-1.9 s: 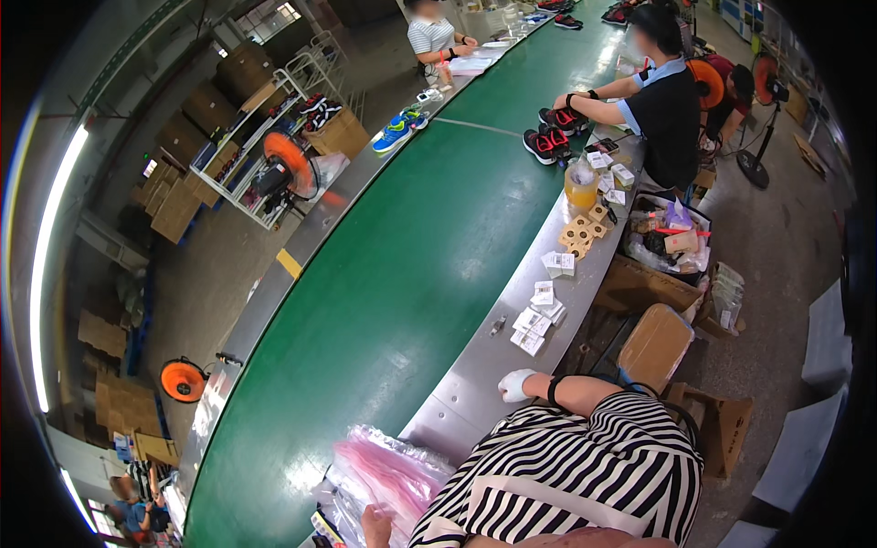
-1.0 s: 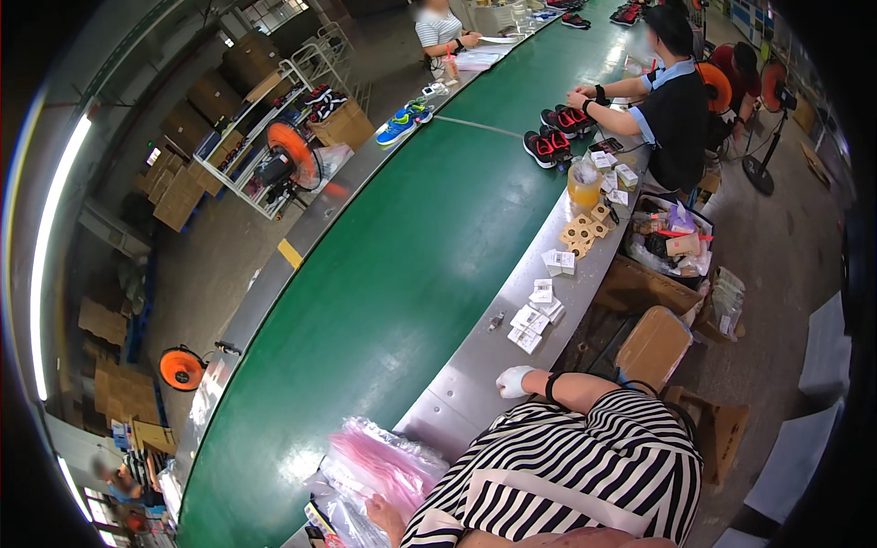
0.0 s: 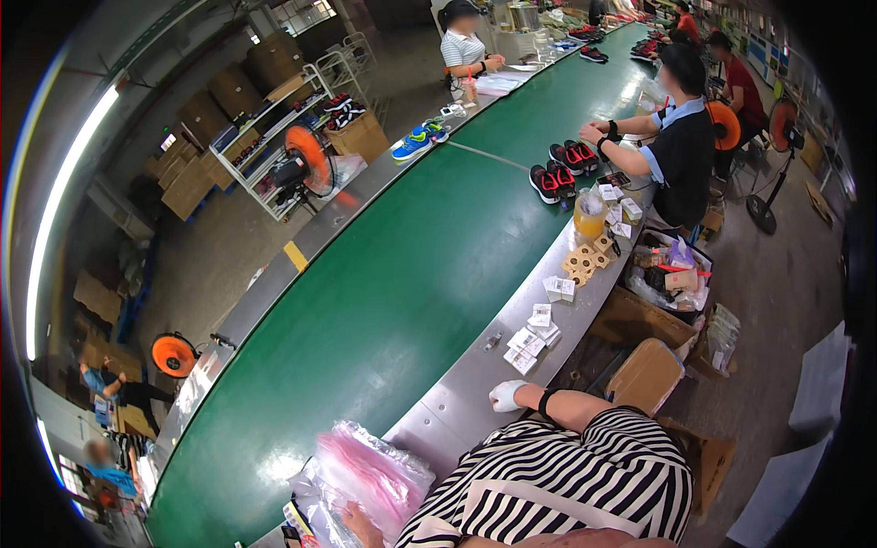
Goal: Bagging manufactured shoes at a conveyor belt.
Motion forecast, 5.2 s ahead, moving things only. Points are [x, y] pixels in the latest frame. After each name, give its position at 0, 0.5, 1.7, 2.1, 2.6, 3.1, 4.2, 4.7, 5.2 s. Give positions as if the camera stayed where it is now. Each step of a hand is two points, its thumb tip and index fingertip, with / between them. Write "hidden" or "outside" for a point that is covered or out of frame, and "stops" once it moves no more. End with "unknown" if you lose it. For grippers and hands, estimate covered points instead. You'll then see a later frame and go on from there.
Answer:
bunch of clear plastic bags: [332, 504] [332, 504] [305, 527] [277, 516] [295, 442] [308, 429] [370, 352] [409, 388] [390, 369]
left hand: [350, 504]/[352, 505] [366, 497]/[358, 496] [291, 523]/[297, 520] [261, 502]/[268, 499] [288, 431]/[290, 422] [310, 408]/[310, 407] [358, 359]/[363, 345] [362, 359]/[372, 352] [348, 359]/[356, 356]
right hand: [497, 407]/[495, 405] [489, 402]/[486, 399] [486, 390]/[486, 389] [451, 382]/[452, 383] [329, 444]/[320, 425] [335, 387]/[334, 384] [407, 386]/[398, 374] [399, 356]/[409, 348] [449, 352]/[454, 347]

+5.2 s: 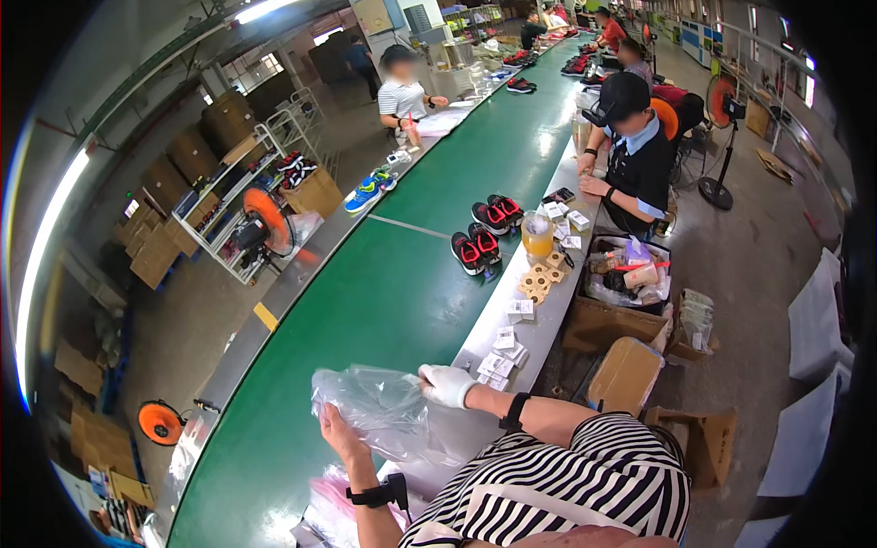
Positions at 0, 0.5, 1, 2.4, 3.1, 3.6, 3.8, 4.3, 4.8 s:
bunch of clear plastic bags: [367, 408] [411, 407] [363, 430] [360, 371] [377, 379] [386, 326] [422, 347] [361, 358] [336, 392]
pair of black and red sneakers: [476, 249] [476, 249] [476, 249] [462, 266] [408, 302] [419, 384] [399, 379] [404, 358] [333, 370]
clear plastic bag: [408, 408] [438, 414] [398, 431] [397, 348] [408, 377] [407, 375] [388, 372] [399, 352] [332, 342]
left hand: [327, 404]/[334, 401] [419, 411]/[421, 406] [340, 414]/[341, 414] [340, 366]/[341, 370] [347, 357]/[350, 360] [398, 331]/[398, 330] [431, 370]/[434, 368] [384, 385]/[377, 385] [329, 387]/[329, 387]
right hand: [421, 385]/[426, 381] [409, 404]/[400, 399] [410, 438]/[409, 429] [465, 309]/[470, 293] [458, 296]/[441, 305] [448, 428]/[444, 410] [437, 416]/[435, 404] [386, 395]/[384, 379] [390, 417]/[392, 413]

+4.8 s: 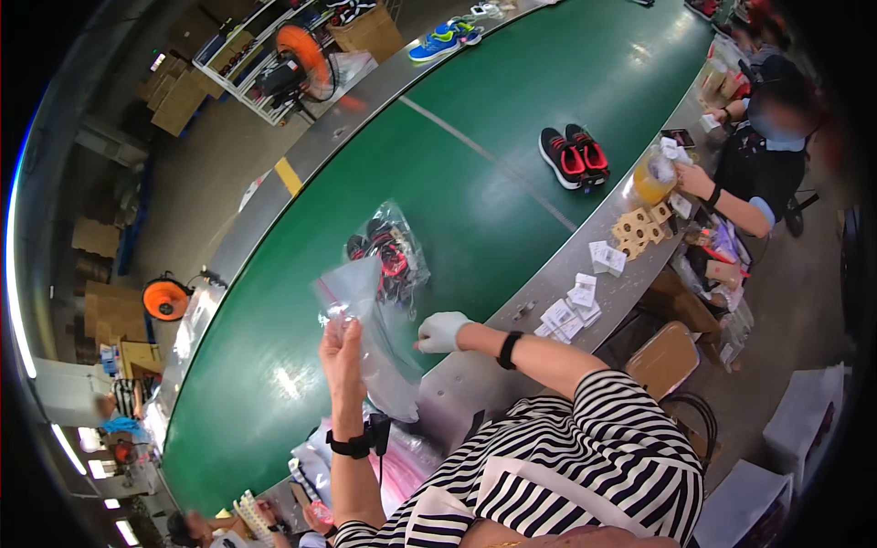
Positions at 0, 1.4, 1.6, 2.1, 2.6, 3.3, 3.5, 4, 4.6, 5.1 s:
bunch of clear plastic bags: [367, 329] [386, 295] [395, 282] [421, 262] [419, 255] [518, 307] [482, 330] [391, 301] [467, 362] [505, 383]
pair of black and red sneakers: [573, 155] [573, 155] [573, 155] [557, 169] [514, 274] [450, 263] [433, 260] [398, 253] [334, 420] [334, 420]
clear plastic bag: hidden [466, 327] [487, 268] [495, 219] [548, 306] [454, 275] [437, 270] [408, 260] [347, 419] [347, 419]
left hand: [358, 321]/[358, 319] [375, 300]/[375, 306] [385, 281]/[383, 290] [402, 272]/[399, 282] [399, 267]/[402, 270] [499, 339]/[499, 336] [507, 369]/[508, 367] [435, 344]/[423, 332] [487, 370]/[484, 375] [512, 420]/[515, 415]
right hand: [423, 343]/[426, 334] [445, 343]/[440, 334] [512, 231]/[511, 215] [549, 206]/[562, 196] [547, 269]/[530, 270] [487, 388]/[488, 365] [464, 366]/[466, 346] [391, 288]/[395, 274] [512, 368]/[513, 361] [533, 364]/[535, 356]

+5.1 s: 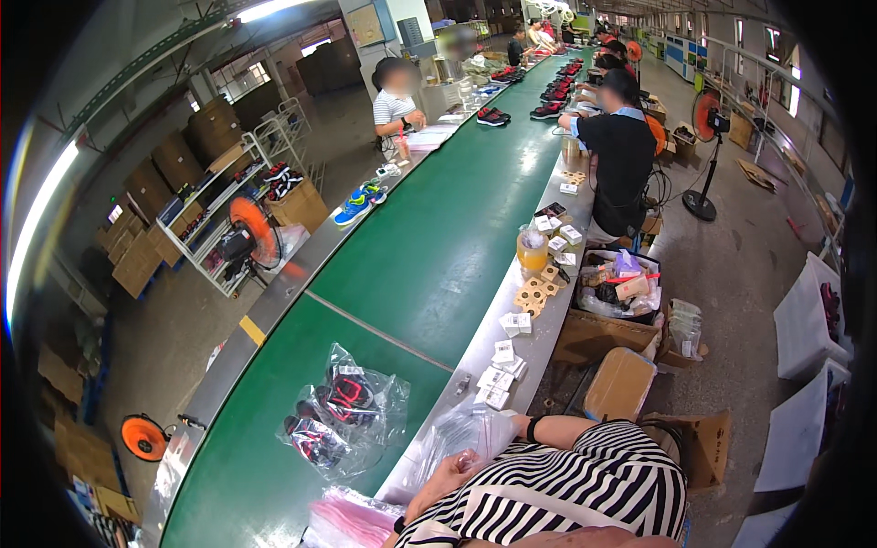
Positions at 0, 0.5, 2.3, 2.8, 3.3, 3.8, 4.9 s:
bunch of clear plastic bags: [463, 438] [458, 442] [443, 441] stops
left hand: [482, 466]/[484, 463] [475, 470]/[472, 472] [472, 463]/[473, 467] [457, 457]/[460, 458] [464, 458]/[464, 460] stops

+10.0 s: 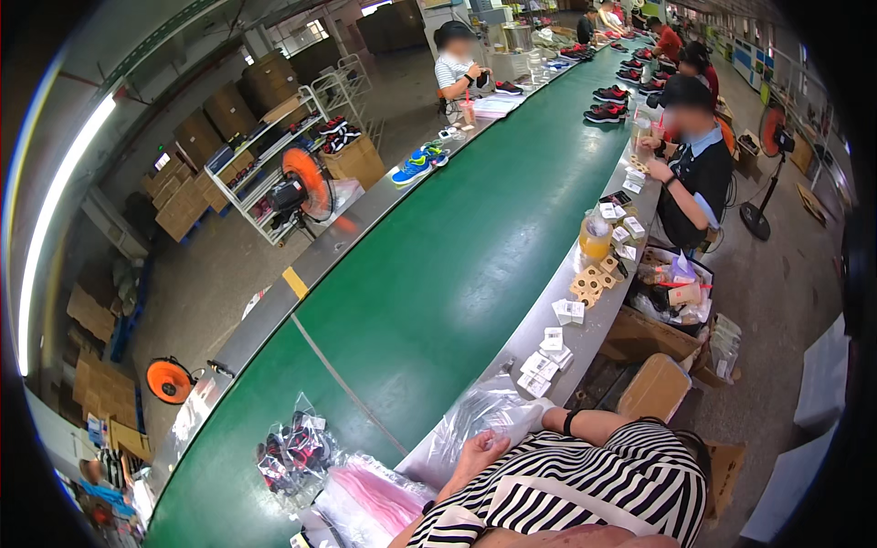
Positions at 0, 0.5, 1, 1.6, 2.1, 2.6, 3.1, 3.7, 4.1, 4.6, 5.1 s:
bunch of clear plastic bags: [488, 418] [483, 421] [484, 422] [485, 422] [485, 420] [480, 420] [470, 422] [459, 448] [457, 451] [454, 465] [465, 468]
left hand: [508, 439]/[509, 439] [505, 442]/[505, 440] [505, 441]/[505, 437] [505, 443]/[507, 440] [505, 444]/[506, 443] [498, 438]/[498, 436] [495, 434]/[497, 432] [510, 420]/[503, 424] [503, 424]/[497, 430] [494, 441]/[489, 449] [498, 446]/[490, 455]

